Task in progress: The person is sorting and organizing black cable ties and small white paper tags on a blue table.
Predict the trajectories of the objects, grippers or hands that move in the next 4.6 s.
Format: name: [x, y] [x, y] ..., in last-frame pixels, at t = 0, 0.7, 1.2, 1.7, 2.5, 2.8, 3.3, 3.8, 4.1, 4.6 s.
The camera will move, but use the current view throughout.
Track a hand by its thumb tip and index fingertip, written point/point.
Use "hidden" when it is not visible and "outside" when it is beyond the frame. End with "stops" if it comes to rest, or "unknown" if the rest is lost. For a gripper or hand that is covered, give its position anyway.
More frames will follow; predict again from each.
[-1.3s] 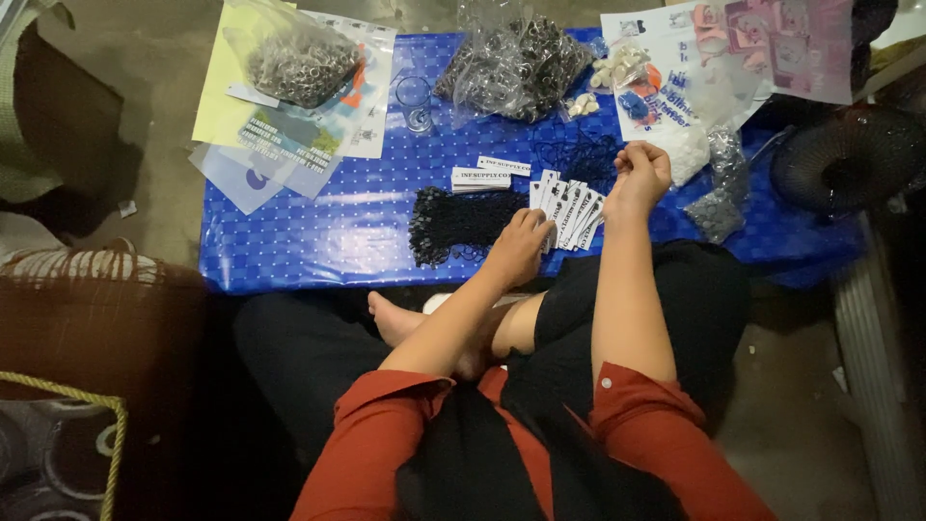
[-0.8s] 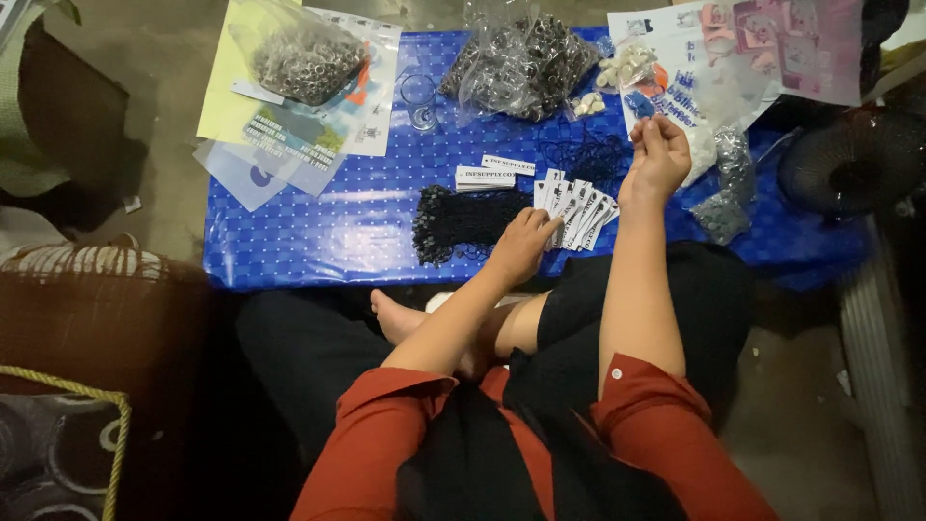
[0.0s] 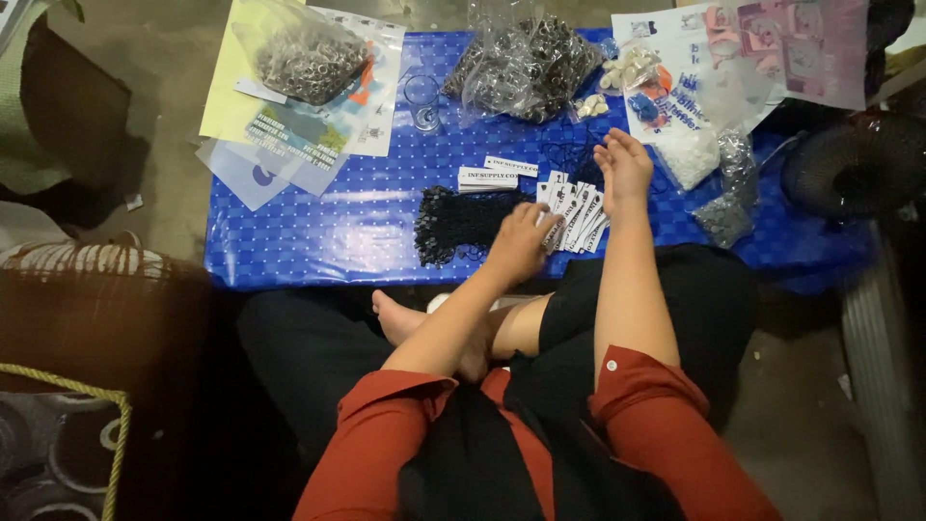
white paper tag: [489, 177] [489, 177] [442, 159] [439, 242] [451, 241] [453, 234] [455, 226] [454, 237] [463, 246] [460, 232]
thin black string tie: hidden [587, 153] [577, 157] [457, 249] [461, 227] [462, 221] [503, 221] [486, 226] [470, 242] [477, 229]
left hand: [540, 247]/[559, 219] [460, 194]/[463, 177] [419, 170]/[413, 147] [435, 218]/[430, 206] [450, 235]/[456, 224] [464, 233]/[464, 230] [466, 230]/[466, 226] [474, 241]/[465, 244] [476, 251]/[467, 249] [467, 242]/[470, 226]
right hand: [613, 142]/[614, 130] [600, 149]/[598, 140] [588, 155]/[584, 148] [464, 262]/[455, 248] [469, 230]/[464, 226] [466, 219]/[462, 215] [548, 204]/[545, 198] [497, 216]/[498, 215] [472, 252]/[472, 251] [485, 223]/[485, 230]

